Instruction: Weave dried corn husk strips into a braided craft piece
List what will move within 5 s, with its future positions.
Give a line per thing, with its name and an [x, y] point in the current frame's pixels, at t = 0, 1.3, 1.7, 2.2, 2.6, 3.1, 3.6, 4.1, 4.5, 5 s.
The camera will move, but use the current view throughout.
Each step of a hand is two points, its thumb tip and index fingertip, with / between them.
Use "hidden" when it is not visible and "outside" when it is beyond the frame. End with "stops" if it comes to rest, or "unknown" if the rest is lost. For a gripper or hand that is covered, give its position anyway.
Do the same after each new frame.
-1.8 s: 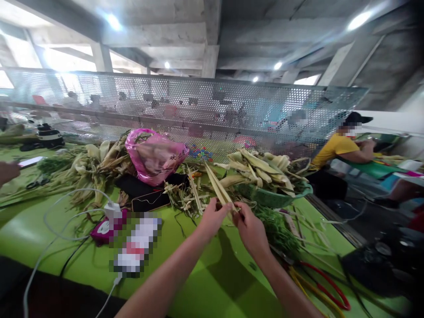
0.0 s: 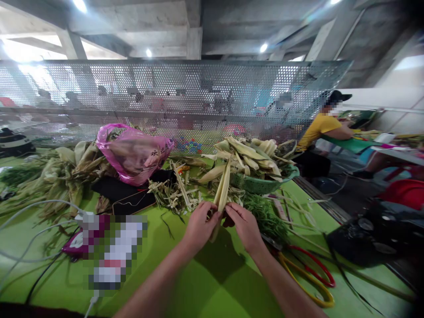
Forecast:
pale dried corn husk: [223, 193] [218, 197] [213, 195] [223, 195] [228, 191] [204, 189] [203, 196] [207, 194] [210, 195] [213, 191]
pale dried corn husk: hidden hidden hidden [212, 199] [197, 191] hidden hidden hidden hidden [199, 192]
left hand: [218, 212]/[219, 213] [212, 216]/[220, 199] [213, 216]/[213, 193] [210, 203]/[202, 187] [198, 200]/[198, 195] [201, 203]/[196, 202] [212, 212]/[210, 207] unknown
right hand: [225, 206]/[222, 212] [224, 208]/[218, 205] [222, 212]/[221, 212] [228, 205]/[227, 207] [233, 199]/[229, 197] [206, 221]/[210, 218] [216, 212]/[217, 211] [217, 215]/[217, 218] [217, 216]/[219, 220] [220, 214]/[218, 214]

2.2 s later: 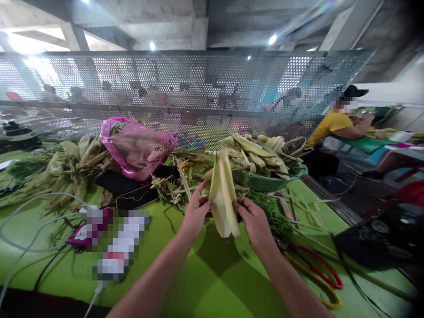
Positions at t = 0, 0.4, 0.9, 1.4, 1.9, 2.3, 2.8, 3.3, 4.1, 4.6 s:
pale dried corn husk: [227, 193] [232, 188] [208, 185] [207, 193] [211, 191] [214, 191] [218, 188] [207, 189] [217, 186] [219, 189]
pale dried corn husk: [216, 196] [201, 188] hidden hidden hidden hidden [202, 188] stops
left hand: [214, 200]/[206, 183] [201, 196]/[202, 191] [205, 199]/[200, 199] [216, 209]/[214, 204] unknown
right hand: [233, 203]/[232, 205] [238, 196]/[234, 194] [209, 218]/[213, 215] [221, 210]/[221, 208] [221, 212]/[221, 215] [221, 213]/[222, 218] [224, 211]/[222, 212] [238, 199]/[239, 203] [213, 210]/[213, 212] [219, 207]/[227, 206]

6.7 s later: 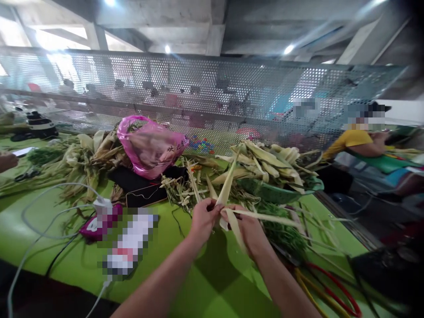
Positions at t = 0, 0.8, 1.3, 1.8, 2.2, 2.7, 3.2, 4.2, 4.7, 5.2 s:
pale dried corn husk: [225, 191] [229, 198] [226, 200] [224, 197] [223, 205] [219, 192] [209, 185] [227, 208] [222, 197] [230, 198]
left hand: [226, 205]/[222, 210] [227, 211]/[223, 214] [229, 211]/[226, 213] [224, 209]/[223, 213] [221, 206]/[216, 207] [208, 197]/[208, 199] [214, 194]/[211, 201] [232, 220]/[234, 213] [228, 206]/[227, 209] [231, 209]/[231, 212]

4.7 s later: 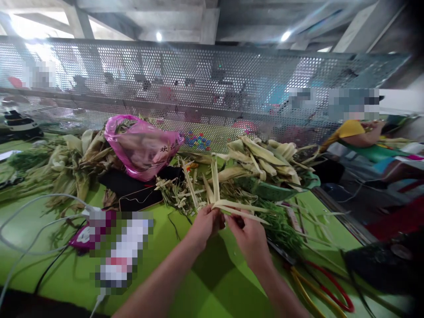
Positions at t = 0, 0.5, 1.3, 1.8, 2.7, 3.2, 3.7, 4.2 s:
pale dried corn husk: [218, 200] [226, 201] [222, 205] [226, 208] [225, 205] [184, 179] [196, 189] [208, 195]
left hand: [224, 209]/[223, 212] [228, 212]/[227, 214] [227, 218]/[226, 216] [223, 220]/[223, 220] [226, 215]/[225, 214] [193, 188]/[188, 189] [211, 201]/[205, 200] [220, 208]/[216, 206]
right hand: [225, 216]/[225, 211] [229, 214]/[226, 214] [229, 217]/[227, 218] [229, 217]/[227, 218] [233, 213]/[232, 213] [286, 213]/[285, 215] [282, 229]/[275, 224] [221, 214]/[221, 217]

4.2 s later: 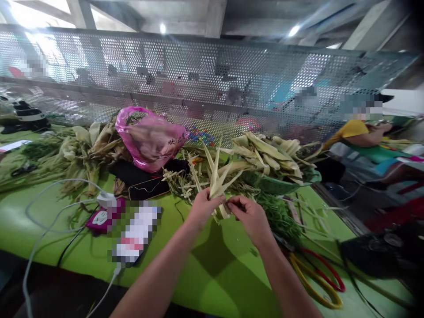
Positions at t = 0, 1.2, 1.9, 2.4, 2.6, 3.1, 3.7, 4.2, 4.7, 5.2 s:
pale dried corn husk: [215, 185] [216, 187] [235, 198] [224, 190] [211, 183] [205, 182] [207, 179] [210, 184] [207, 183] [234, 206]
left hand: [227, 197]/[223, 196] [222, 198]/[222, 195] [240, 219]/[241, 205] [233, 204]/[234, 205] [220, 191]/[224, 192] [214, 186]/[218, 188] [214, 186]/[219, 192] [218, 187]/[222, 196] [214, 185]/[216, 192] [228, 212]/[227, 213]
right hand: [228, 203]/[227, 206] [233, 201]/[232, 211] [226, 202]/[218, 197] [228, 205]/[227, 193] [225, 206]/[229, 202] [223, 212]/[221, 210] [213, 214]/[213, 216] [221, 211]/[220, 221] [212, 219]/[213, 227] [240, 202]/[239, 201]

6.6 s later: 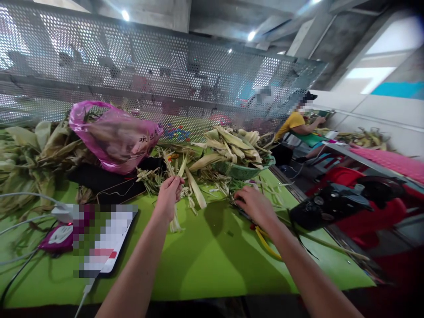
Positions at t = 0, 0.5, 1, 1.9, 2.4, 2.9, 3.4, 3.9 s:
pale dried corn husk: [178, 178] [181, 178] [188, 181] [172, 170] [187, 178] [181, 176] [197, 191] [193, 183]
thin green tying strand: hidden [240, 190] [217, 183] [227, 193] [208, 186] [204, 188] [204, 191] [201, 192]
left hand: [182, 176]/[183, 183] [185, 177]/[186, 185] [190, 180]/[195, 187] [174, 171]/[174, 179] [188, 177]/[187, 187] [181, 177]/[186, 184] [197, 190]/[199, 199] [194, 184]/[198, 190]
right hand: [239, 199]/[236, 200] [241, 189]/[242, 190] [221, 181]/[217, 176] [232, 195]/[229, 193] [213, 190]/[208, 177] [207, 189]/[206, 191] [208, 190]/[208, 192] [206, 193]/[205, 195]

